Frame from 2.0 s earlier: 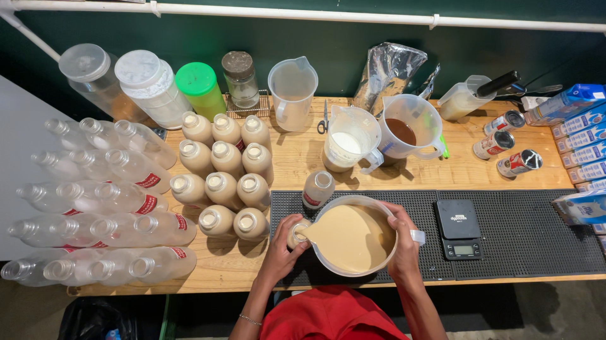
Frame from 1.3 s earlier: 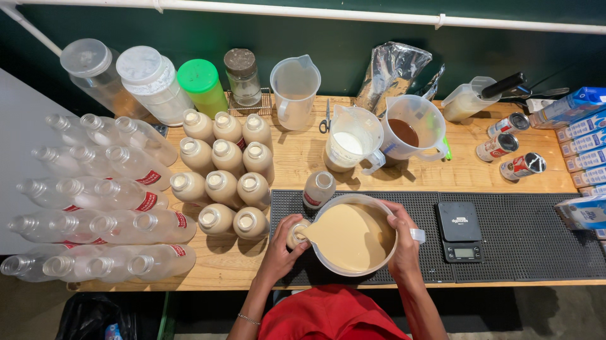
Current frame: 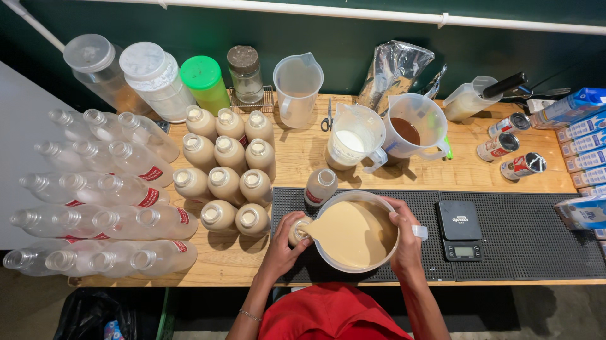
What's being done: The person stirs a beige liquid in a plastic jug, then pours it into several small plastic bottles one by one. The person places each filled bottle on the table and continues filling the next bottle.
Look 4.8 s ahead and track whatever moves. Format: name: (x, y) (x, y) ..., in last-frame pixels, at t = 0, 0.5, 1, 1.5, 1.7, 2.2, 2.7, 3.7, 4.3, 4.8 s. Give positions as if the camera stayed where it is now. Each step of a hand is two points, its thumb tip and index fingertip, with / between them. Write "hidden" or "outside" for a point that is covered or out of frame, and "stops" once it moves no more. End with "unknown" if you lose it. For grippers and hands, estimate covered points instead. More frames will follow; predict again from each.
plastic jug of beige liquid: (355, 231) (355, 232) (355, 231) (355, 232) (355, 231) (355, 232) (355, 231) (356, 232) (360, 228) (368, 231)
right hand: (394, 220)/(380, 205) (395, 220)/(380, 205) (394, 219)/(380, 204) (395, 219)/(380, 204) (395, 219)/(381, 204) (395, 219)/(380, 204) (394, 219)/(380, 204) (397, 220)/(382, 206) (402, 229)/(391, 213) (409, 234)/(397, 216)

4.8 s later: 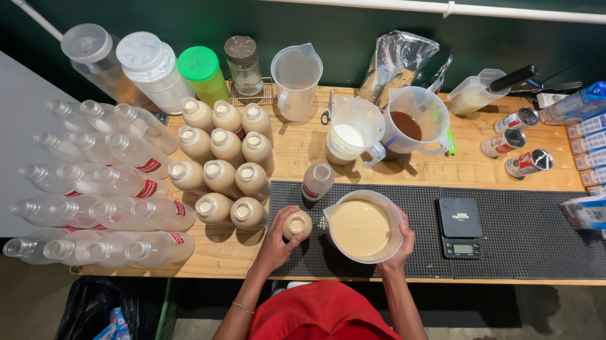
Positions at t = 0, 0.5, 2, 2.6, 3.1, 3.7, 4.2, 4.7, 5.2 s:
small plastic bottle of beige drink: (297, 225) (297, 226) (286, 234) (239, 254) (213, 255) stops
small clear plastic bottle: (161, 247) (161, 247) (161, 247) (161, 247) (161, 247) (149, 255) (159, 249) (132, 250) (245, 240)
small clear plastic bottle: (165, 213) (165, 213) (165, 213) (165, 213) (165, 213) (165, 213) (162, 216) (137, 208) (283, 202)
left hand: (306, 239)/(300, 215) (303, 238)/(299, 215) (300, 258)/(283, 221) (257, 268)/(233, 243) (235, 270)/(205, 244) (145, 265)/(135, 253) (149, 251)/(125, 244) (97, 264)/(65, 251) (237, 265)/(227, 236)
right hand: (405, 231)/(394, 213) (415, 244)/(388, 222) (279, 243)/(292, 226) (235, 265)/(242, 250) (210, 267)/(212, 250) (156, 244)/(154, 224) (148, 234)/(133, 218) (106, 242)/(82, 216) (276, 234)/(275, 206)

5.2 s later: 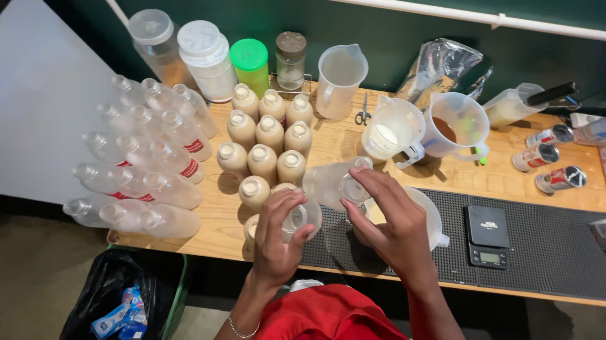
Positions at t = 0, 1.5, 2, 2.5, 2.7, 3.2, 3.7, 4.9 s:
small plastic bottle of beige drink: (253, 229) (253, 229) (256, 234) (251, 233) (236, 228) (220, 198) (222, 191) (225, 188)
small clear plastic bottle: (301, 217) (318, 203) (321, 208) stops
small clear plastic bottle: (336, 186) (323, 171) (322, 176) stops
left hand: (311, 232)/(300, 204) (327, 210)/(314, 188) (271, 250)/(244, 222) (271, 249)/(243, 224) (254, 244)/(226, 219) (241, 218)/(211, 192) (244, 210)/(217, 182) (376, 244)/(367, 213)
right hand: (347, 207)/(353, 179) (314, 177)/(313, 158) (252, 244)/(252, 219) (240, 245)/(240, 227) (227, 239)/(225, 221) (212, 205)/(212, 189) (218, 198)/(216, 180) (456, 263)/(453, 259)

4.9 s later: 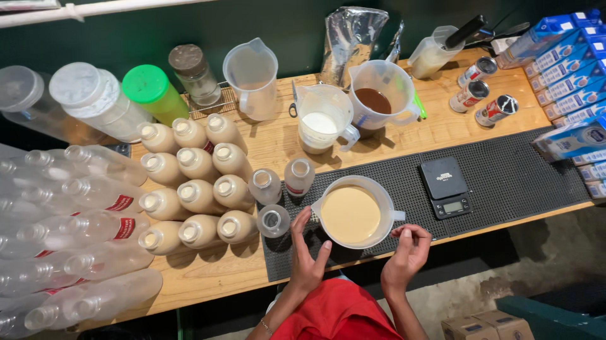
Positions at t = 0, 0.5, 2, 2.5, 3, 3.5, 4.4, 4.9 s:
plastic jug of beige liquid: (353, 212) (353, 214) (353, 217) (346, 236) (349, 238) (347, 235) stops
small clear plastic bottle: (273, 221) (273, 221) (282, 225) (287, 241) (288, 249) (285, 236) stops
left hand: (328, 247)/(310, 219) (332, 233)/(317, 208) (296, 232)/(277, 216) (299, 253)/(283, 231) (302, 262)/(282, 242) (301, 250)/(271, 238) (300, 254)/(286, 221) (298, 256)/(284, 223)
right hand: (409, 237)/(406, 234) (400, 220)/(392, 197) (392, 215)/(378, 194) (386, 232)/(360, 210) (388, 237)/(368, 217) (387, 235)/(368, 214) (384, 225)/(369, 207) (382, 224)/(366, 206)

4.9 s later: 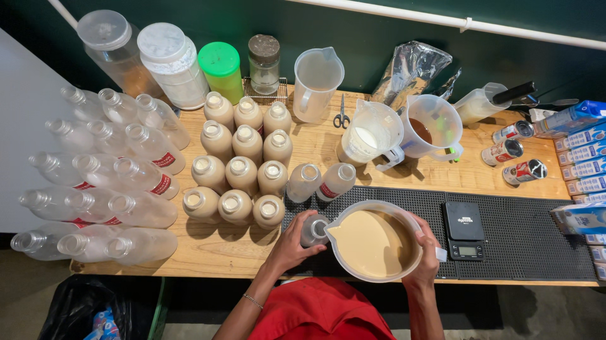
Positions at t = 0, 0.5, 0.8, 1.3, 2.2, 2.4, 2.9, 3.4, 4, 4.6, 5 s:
right hand: (420, 240)/(405, 221) (420, 237)/(405, 219) (420, 236)/(404, 218) (418, 234)/(404, 216) (418, 231)/(403, 215) stops

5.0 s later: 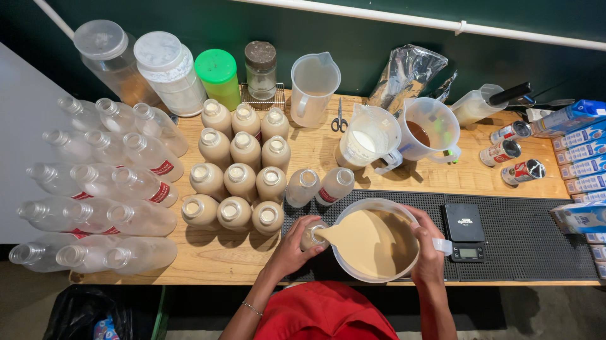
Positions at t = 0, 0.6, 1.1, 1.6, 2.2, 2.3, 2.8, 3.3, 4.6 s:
right hand: (415, 232)/(400, 215) (415, 230)/(399, 213) (414, 229)/(396, 211) (413, 226)/(395, 210) (412, 223)/(394, 208) (412, 223)/(394, 208) stops

